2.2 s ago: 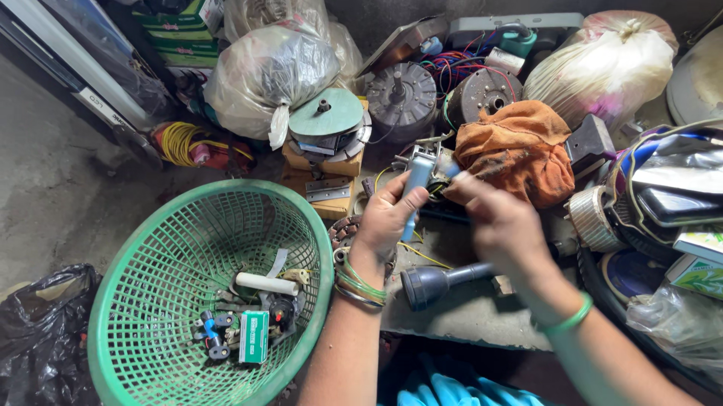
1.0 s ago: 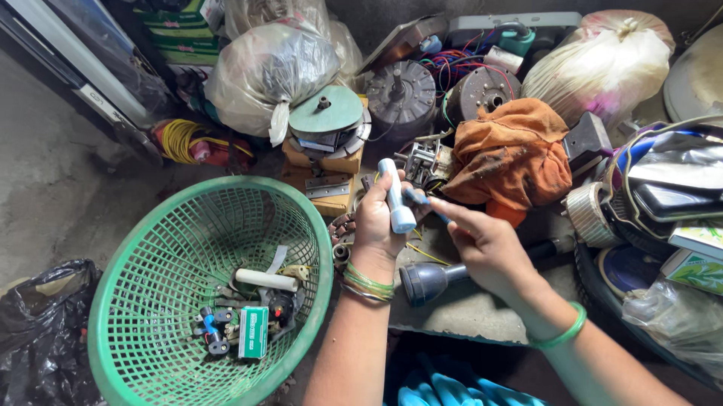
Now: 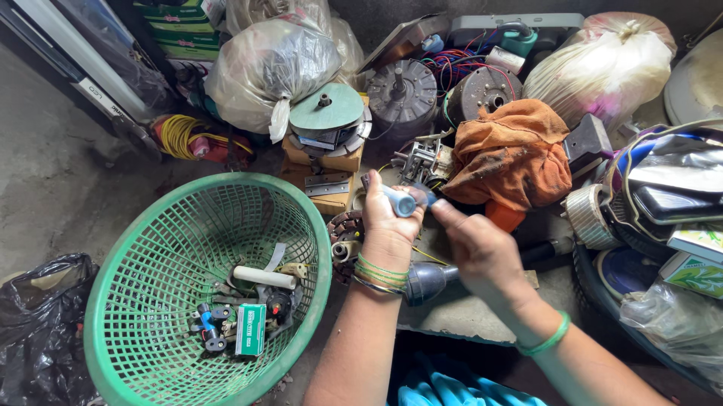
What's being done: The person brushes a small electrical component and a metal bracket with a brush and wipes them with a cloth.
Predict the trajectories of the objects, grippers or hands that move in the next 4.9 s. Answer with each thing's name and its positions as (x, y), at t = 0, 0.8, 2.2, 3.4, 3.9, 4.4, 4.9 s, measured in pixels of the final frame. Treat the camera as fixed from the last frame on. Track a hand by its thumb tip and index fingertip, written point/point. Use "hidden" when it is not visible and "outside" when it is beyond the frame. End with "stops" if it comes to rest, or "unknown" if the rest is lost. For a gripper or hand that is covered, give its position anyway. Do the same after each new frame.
blue toothbrush: (435, 203) (436, 172) (453, 191) (488, 205) (466, 205) (517, 112) (524, 122)
light blue plastic tube: (395, 200) (407, 192) (255, 286) stops
round black plastic knob: hidden hidden hidden (455, 204) (475, 114) (493, 96) (489, 89)
left hand: (368, 171)/(390, 183) (384, 166)/(396, 157) (434, 187)/(438, 192) (453, 211)/(454, 205) (432, 190)/(436, 186) (481, 101)/(482, 86) (497, 102)/(478, 71)
right hand: (448, 236)/(433, 205) (437, 192)/(427, 170) (450, 218)/(454, 207) (487, 220)/(477, 203) (475, 223)/(468, 190) (506, 138)/(513, 109) (516, 144)/(520, 118)

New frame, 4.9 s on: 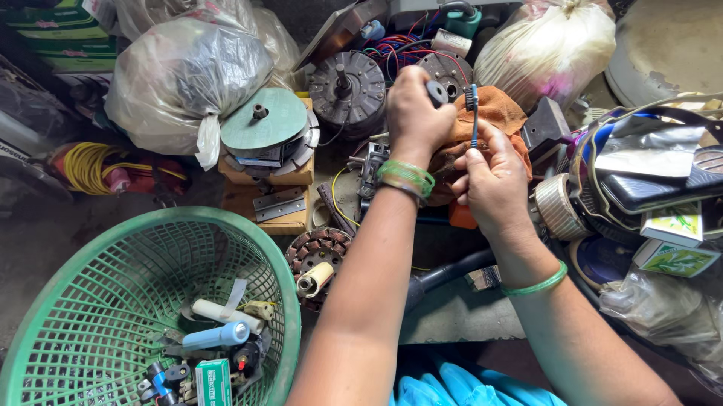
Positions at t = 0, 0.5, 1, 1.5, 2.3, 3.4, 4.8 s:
blue toothbrush: (474, 126) (414, 155) (405, 206) (399, 195) (401, 210) (405, 222) (413, 198)
round black plastic knob: (435, 94) (395, 150) (389, 171) (392, 175) (386, 187) (391, 186) (392, 190)
left hand: (445, 105)/(421, 74) (378, 127)/(395, 135) (380, 146)/(386, 146) (383, 147)/(379, 151) (367, 149)/(373, 162) (386, 157)/(383, 161) (392, 167)/(392, 161)
right hand: (469, 151)/(470, 122) (437, 188)/(420, 160) (415, 218)/(404, 186) (415, 225)/(402, 195) (415, 237)/(407, 208) (412, 236)/(398, 210) (431, 232)/(414, 203)

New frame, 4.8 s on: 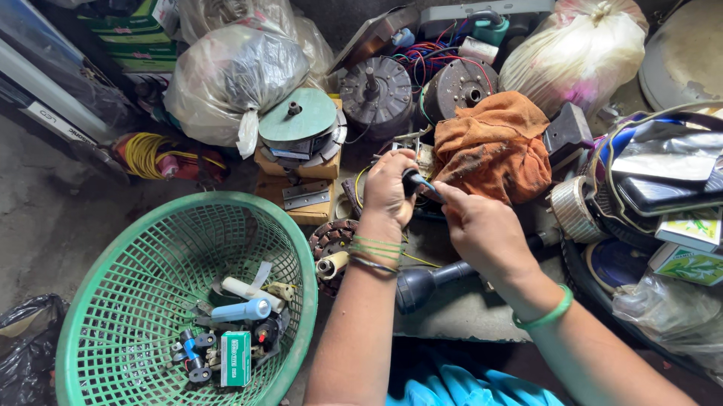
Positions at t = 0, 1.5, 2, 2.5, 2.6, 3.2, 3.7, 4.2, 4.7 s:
blue toothbrush: (430, 187) (440, 183) (421, 203) (412, 185) (413, 201) (418, 179) (417, 188) (418, 195) (479, 156)
round black plastic knob: (411, 180) (404, 163) (393, 188) (397, 192) (392, 186) (406, 175) (405, 156) stops
left hand: (412, 159)/(412, 153) (397, 161)/(396, 155) (373, 156)/(385, 172) (369, 140)/(390, 174) (365, 138)/(387, 170) (383, 141)/(404, 157) (382, 132)/(405, 146) (384, 144)/(408, 149) (390, 144)/(402, 147)
right hand: (446, 220)/(431, 192) (443, 207)/(435, 187) (436, 235)/(424, 188) (436, 223)/(422, 186) (433, 236)/(418, 196) (434, 218)/(425, 182) (431, 220)/(422, 185) (429, 222)/(423, 189) (458, 194)/(481, 165)

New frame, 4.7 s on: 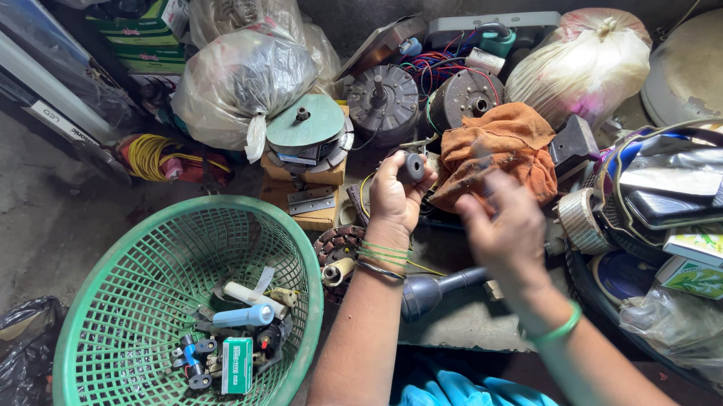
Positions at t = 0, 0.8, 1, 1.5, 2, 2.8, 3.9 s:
blue toothbrush: (486, 167) (492, 143) (492, 144) (491, 176) (451, 200) (418, 164) (390, 210)
round black plastic knob: (411, 168) (437, 166) (445, 166) (422, 162) (407, 166) (386, 171) (248, 277)
orange cloth: (497, 152) (464, 168) (465, 197) (451, 209) (441, 229) (413, 255) (449, 230)
left hand: (396, 153)/(409, 156) (464, 156)/(447, 156) (471, 169)/(442, 141) (448, 171)/(443, 156) (447, 145)/(447, 170) (392, 170)/(398, 178) (371, 219)/(371, 218)
right hand: (464, 204)/(488, 176) (470, 160)/(464, 149) (473, 164)/(458, 160) (466, 198)/(454, 175) (456, 212)/(439, 181) (401, 185)/(390, 168) (398, 246)/(410, 186)

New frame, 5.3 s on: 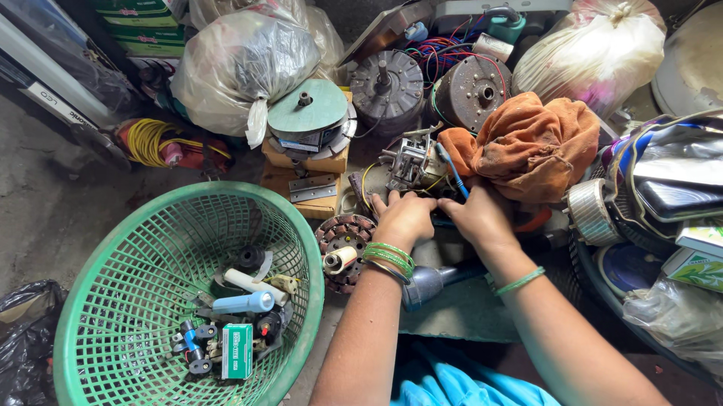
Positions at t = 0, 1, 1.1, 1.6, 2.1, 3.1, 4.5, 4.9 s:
blue toothbrush: (456, 176) (450, 178) (441, 186) (415, 177) (405, 191) (432, 176) (429, 189) (419, 206)
round black plastic cap: hidden (396, 170) (398, 168) (406, 175) (402, 177) (419, 171) (412, 177) (416, 187)
left hand: (420, 225)/(435, 208) (395, 162)/(405, 165) (393, 167)/(401, 165) (390, 156)/(411, 153) (363, 152)/(413, 161) (399, 158)/(424, 145) (410, 158)/(410, 152) (410, 156)/(414, 158)
right hand: (444, 203)/(468, 181) (457, 204)/(452, 164) (452, 215)/(443, 173) (431, 213)/(422, 173) (432, 221)/(419, 183) (444, 206)/(441, 165) (454, 229)/(437, 192) (440, 239)/(424, 202)

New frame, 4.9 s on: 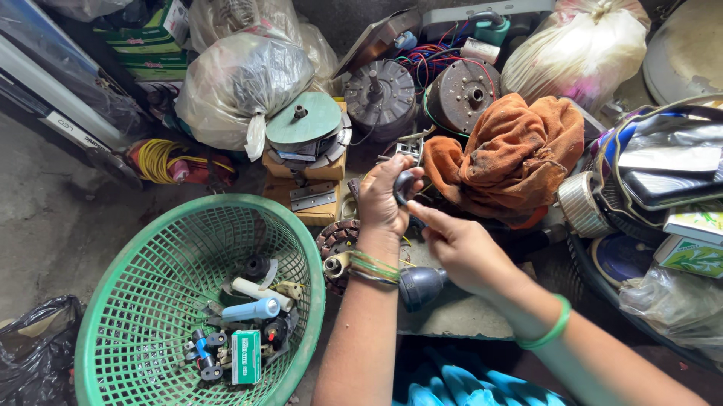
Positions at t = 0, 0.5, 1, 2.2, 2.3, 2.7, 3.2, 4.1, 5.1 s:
blue toothbrush: (409, 205) (424, 172) (416, 211) (415, 199) (417, 219) (427, 215) (463, 195) (418, 187) (410, 190)
round black plastic cap: (404, 186) (415, 173) (408, 187) (409, 192) (401, 194) (399, 190) (401, 182) (404, 185) (407, 178)
left hand: (396, 156)/(401, 159) (408, 160)/(418, 152) (411, 169)/(411, 154) (408, 174)/(409, 159) (405, 173)/(407, 155) (399, 178)/(395, 151) (391, 170)/(402, 156) (366, 158)/(416, 169) (367, 154)/(417, 158)
right hand: (431, 236)/(414, 201) (443, 213)/(428, 181) (431, 230)/(416, 199) (434, 238)/(418, 205) (423, 234)/(407, 212) (435, 224)/(416, 201) (459, 201)/(444, 198) (434, 219)/(420, 182) (437, 215)/(421, 177)

